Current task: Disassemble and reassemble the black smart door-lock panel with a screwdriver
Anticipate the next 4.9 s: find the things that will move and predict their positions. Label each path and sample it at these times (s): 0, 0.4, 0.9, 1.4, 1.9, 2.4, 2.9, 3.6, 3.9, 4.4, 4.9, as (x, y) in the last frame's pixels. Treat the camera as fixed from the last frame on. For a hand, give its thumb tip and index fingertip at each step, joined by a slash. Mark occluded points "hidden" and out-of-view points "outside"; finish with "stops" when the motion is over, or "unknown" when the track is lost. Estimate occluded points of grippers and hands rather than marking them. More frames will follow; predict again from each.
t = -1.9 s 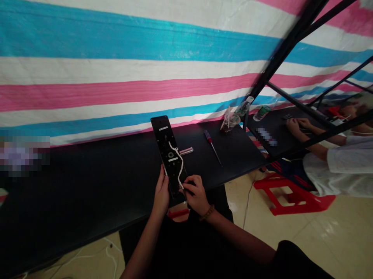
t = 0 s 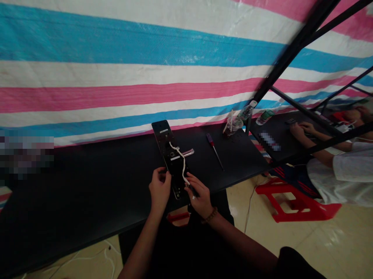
left hand: (170, 171)/(166, 169) (168, 174)/(166, 169) (172, 177)/(167, 171) (174, 178)/(166, 169) (174, 178)/(165, 169) (175, 179)/(165, 169) (182, 194)/(180, 187) (180, 193)/(185, 189) (153, 188)/(152, 179) (131, 174)/(132, 176) (132, 176)/(130, 174)
right hand: (187, 188)/(183, 184) (186, 190)/(181, 186) (185, 192)/(179, 190) (182, 191)/(182, 193) (181, 195)/(182, 189) (180, 190)/(182, 192) (196, 188)/(190, 183) (185, 192)/(179, 190) (203, 172)/(203, 165) (211, 151)/(213, 153) (212, 153)/(212, 156)

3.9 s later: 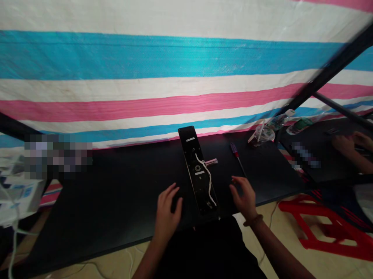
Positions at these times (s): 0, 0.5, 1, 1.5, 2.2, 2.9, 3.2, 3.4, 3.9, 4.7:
screwdriver with purple and red handle: (238, 159) (239, 159) (246, 165) (253, 169) (251, 183) (255, 187) (243, 173) (223, 166) (216, 166) (214, 167)
tiny black screw: hidden hidden hidden hidden (190, 188) (192, 195) (197, 172) hidden hidden hidden
left hand: (179, 198)/(178, 188) (158, 180)/(157, 181) (157, 182)/(155, 178) (158, 179)/(157, 180) (189, 189)/(183, 188) (190, 194)/(186, 196) (191, 175)/(184, 168) (195, 171)/(187, 164) stops
right hand: (230, 186)/(230, 178) (235, 161)/(238, 163) (241, 167)/(240, 168) (245, 172)/(242, 172) (234, 185)/(230, 185) (235, 188)/(229, 189) (225, 171)/(218, 171) (211, 165)/(205, 167) (205, 167)/(199, 170) (204, 167)/(198, 170)

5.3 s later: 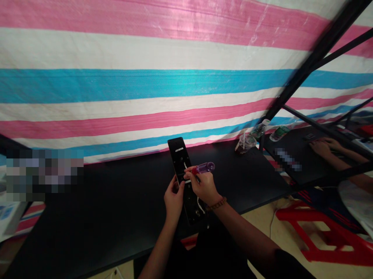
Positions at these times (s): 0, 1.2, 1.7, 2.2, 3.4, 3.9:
screwdriver with purple and red handle: (196, 170) (195, 176) (194, 178) (201, 177) (208, 177) (204, 179)
right hand: (188, 173)/(184, 176) (188, 176)/(183, 178) (188, 179)/(182, 178) (191, 178)/(186, 180) (197, 178)/(191, 183) (194, 182)/(189, 185)

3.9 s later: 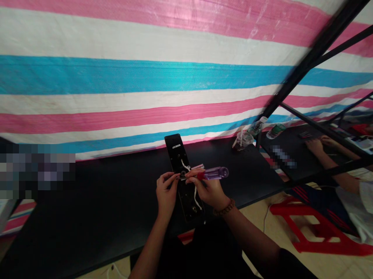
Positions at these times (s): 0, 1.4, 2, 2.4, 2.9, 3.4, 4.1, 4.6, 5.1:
screwdriver with purple and red handle: (201, 176) (197, 171) (193, 174) (184, 166) (180, 168) (176, 168) (177, 168) (181, 170) (171, 172)
right hand: (191, 179)/(186, 182) (188, 174)/(184, 180) (184, 175)/(180, 175) (179, 171)/(176, 173) (175, 172)/(171, 177) (172, 172)/(167, 175) (171, 172)/(170, 172) (173, 173)/(170, 171) (173, 174)/(168, 177)

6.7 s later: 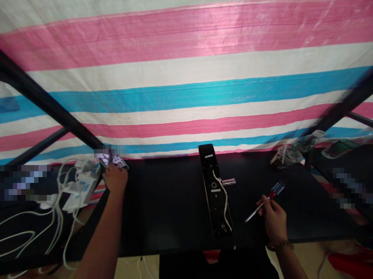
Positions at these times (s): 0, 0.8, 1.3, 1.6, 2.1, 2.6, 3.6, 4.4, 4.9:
screwdriver with purple and red handle: (266, 201) (264, 198) (265, 198) (264, 198) (277, 199) (262, 201) (265, 200) (246, 222) (246, 156)
tiny black screw: hidden hidden hidden hidden hidden (206, 202) (213, 212) (201, 189) hidden
right hand: (263, 196)/(259, 203) (260, 194)/(256, 201) (260, 194)/(257, 201) (260, 195)/(257, 201) (268, 199)/(265, 201) (248, 201)/(244, 200) (253, 202)/(248, 202) (227, 215)/(220, 210) (236, 156)/(228, 160)

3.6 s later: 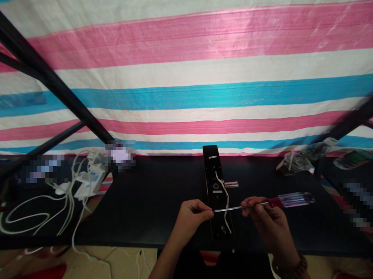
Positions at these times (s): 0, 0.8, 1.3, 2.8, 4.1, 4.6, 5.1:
screwdriver with purple and red handle: (267, 204) (246, 223) (250, 158) (228, 135) stops
tiny black screw: (213, 212) (203, 187) hidden hidden hidden hidden hidden
left hand: (215, 212)/(210, 213) (203, 181)/(205, 186) (211, 189)/(208, 181) (213, 197)/(209, 183) stops
right hand: (255, 205)/(250, 204) (228, 214)/(221, 209) (240, 158)/(231, 161) (218, 138)/(219, 141) stops

